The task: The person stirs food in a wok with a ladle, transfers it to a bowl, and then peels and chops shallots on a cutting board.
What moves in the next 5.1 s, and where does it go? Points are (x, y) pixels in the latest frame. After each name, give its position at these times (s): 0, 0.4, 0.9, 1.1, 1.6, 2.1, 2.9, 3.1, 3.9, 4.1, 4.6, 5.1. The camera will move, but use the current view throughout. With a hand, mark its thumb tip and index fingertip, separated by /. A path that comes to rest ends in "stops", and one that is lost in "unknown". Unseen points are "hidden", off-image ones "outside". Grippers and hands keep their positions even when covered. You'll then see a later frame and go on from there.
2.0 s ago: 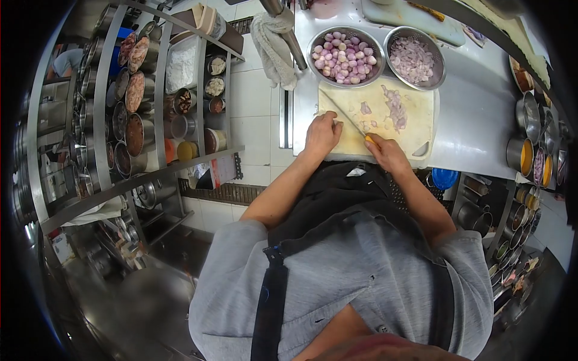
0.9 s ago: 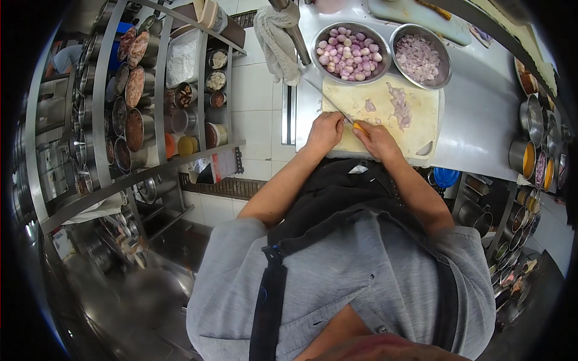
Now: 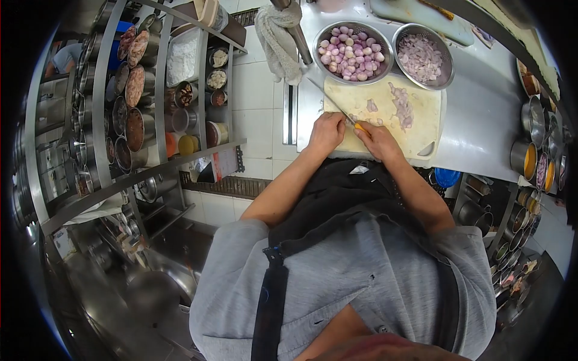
knife with orange handle: (344, 113) (341, 112) (343, 112) (347, 117) (348, 117) (352, 116) (354, 115) (352, 113) (360, 117) (352, 132) (371, 122) (359, 125)
left hand: (343, 120)/(343, 116) (343, 120)/(343, 117) (343, 119)/(343, 117) (343, 120)/(343, 117) (343, 120)/(343, 117) (344, 119)/(345, 114) (344, 120)/(345, 117) (344, 120)/(345, 117) (343, 119)/(347, 112) (330, 82)/(330, 75) (335, 60)/(331, 49) (342, 122)/(339, 116)
right hand: (358, 128)/(358, 122) (355, 128)/(356, 121) (356, 129)/(357, 124) (359, 133)/(360, 129) (361, 132)/(362, 128) (365, 131)/(364, 127) (368, 131)/(367, 119) (364, 130)/(364, 118) (373, 140)/(371, 120) (368, 148)/(363, 129) (386, 148)/(386, 129) (372, 146)/(374, 135)

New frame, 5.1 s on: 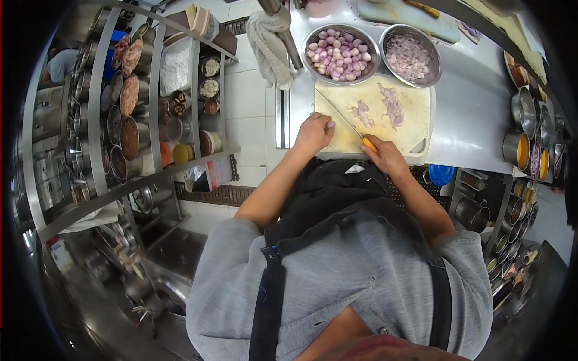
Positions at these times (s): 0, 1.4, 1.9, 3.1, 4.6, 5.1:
knife with orange handle: (350, 125) (347, 129) (341, 116) (338, 113) (342, 117) (338, 114)
right hand: (364, 145)/(366, 134) (363, 145)/(364, 141) (353, 131)/(355, 128) (351, 127)/(352, 120) (355, 134)/(356, 129) (350, 129)/(352, 123)

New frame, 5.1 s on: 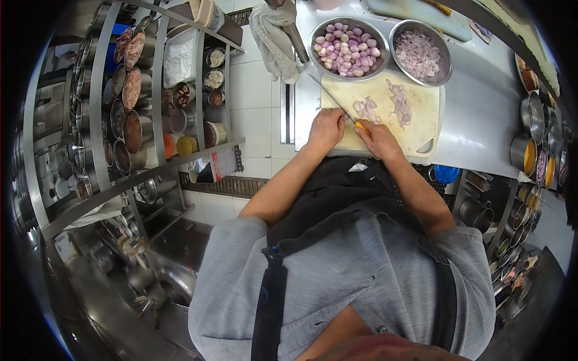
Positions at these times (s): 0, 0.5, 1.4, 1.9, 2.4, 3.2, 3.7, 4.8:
knife with orange handle: (344, 110) (342, 109) (346, 110) (349, 113) (348, 114) (347, 109) (355, 127) (342, 114)
left hand: (342, 116)/(343, 113) (341, 116)/(341, 115) (343, 116)/(343, 115) (343, 116)/(344, 114) (343, 117)/(343, 115) (345, 115)/(346, 112) (356, 101)/(357, 94) (335, 117)/(337, 114)
right hand: (357, 127)/(358, 121) (355, 126)/(357, 120) (358, 126)/(360, 121) (361, 129)/(362, 124) (361, 130)/(362, 126) (358, 126)/(360, 122) (363, 139)/(364, 132) (355, 130)/(356, 123)

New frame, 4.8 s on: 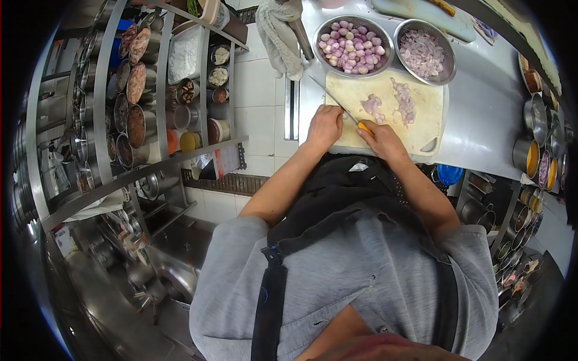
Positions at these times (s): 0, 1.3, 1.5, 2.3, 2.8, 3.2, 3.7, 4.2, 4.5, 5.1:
knife with orange handle: (346, 111) (357, 113) (354, 111) (349, 108) (345, 104) (346, 106) (342, 101) (345, 103) (344, 103) (358, 118)
left hand: (339, 114)/(341, 110) (342, 111)/(344, 103) (344, 113)/(345, 106) (342, 107)/(343, 105) (342, 108)/(343, 106) (343, 107)/(343, 105) (342, 107)/(343, 105) (342, 107)/(342, 106) (342, 108)/(343, 105) (344, 78)/(348, 72)

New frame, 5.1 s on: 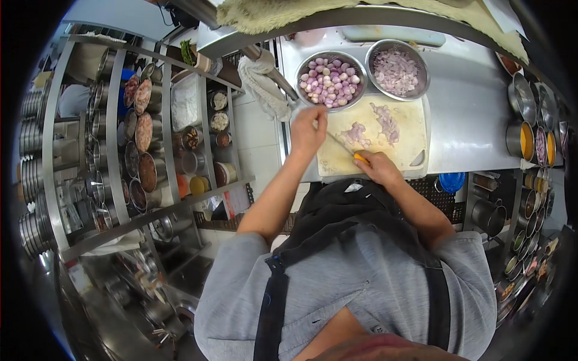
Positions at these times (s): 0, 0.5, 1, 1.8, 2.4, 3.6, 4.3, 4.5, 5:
knife with orange handle: (344, 147) (357, 147) (358, 148) (342, 154) (330, 146) (337, 144) (342, 141) (346, 145) (344, 146)
peeled shallot: hidden (356, 80) (337, 108) (328, 147) (328, 148) (335, 146) stops
left hand: (323, 114)/(326, 108) (356, 81)/(356, 74) (340, 115)/(336, 100) (326, 150)/(324, 145) (327, 149)/(325, 144) (333, 148)/(333, 144) stops
right hand: (355, 159)/(356, 154) (371, 161)/(371, 154) (369, 163)/(370, 156) (356, 169)/(359, 162) (342, 159)/(345, 154) (351, 156)/(352, 150) (354, 154)/(356, 148) (358, 158)/(360, 152) (356, 161)/(359, 156)

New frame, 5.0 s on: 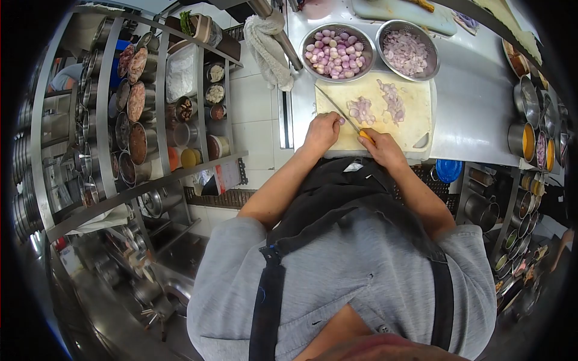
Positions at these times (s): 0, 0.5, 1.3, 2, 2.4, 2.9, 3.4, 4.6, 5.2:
knife with orange handle: (349, 120) (344, 118) (342, 118) (340, 115) (339, 114) (342, 113) (343, 136) (344, 117) (342, 115)
left hand: (337, 120)/(338, 117) (336, 120)/(338, 118) (336, 120)/(337, 118) (337, 120)/(337, 118) (337, 120)/(337, 117) (338, 118)/(339, 116) (355, 110)/(355, 107) (336, 119)/(338, 116) (336, 120)/(337, 117)
right hand: (361, 136)/(363, 132) (357, 133)/(359, 127) (355, 133)/(357, 129) (353, 131)/(355, 127) (352, 129)/(353, 127) (355, 128)/(356, 124) (352, 144)/(353, 137) (356, 132)/(358, 126) (353, 130)/(356, 123)

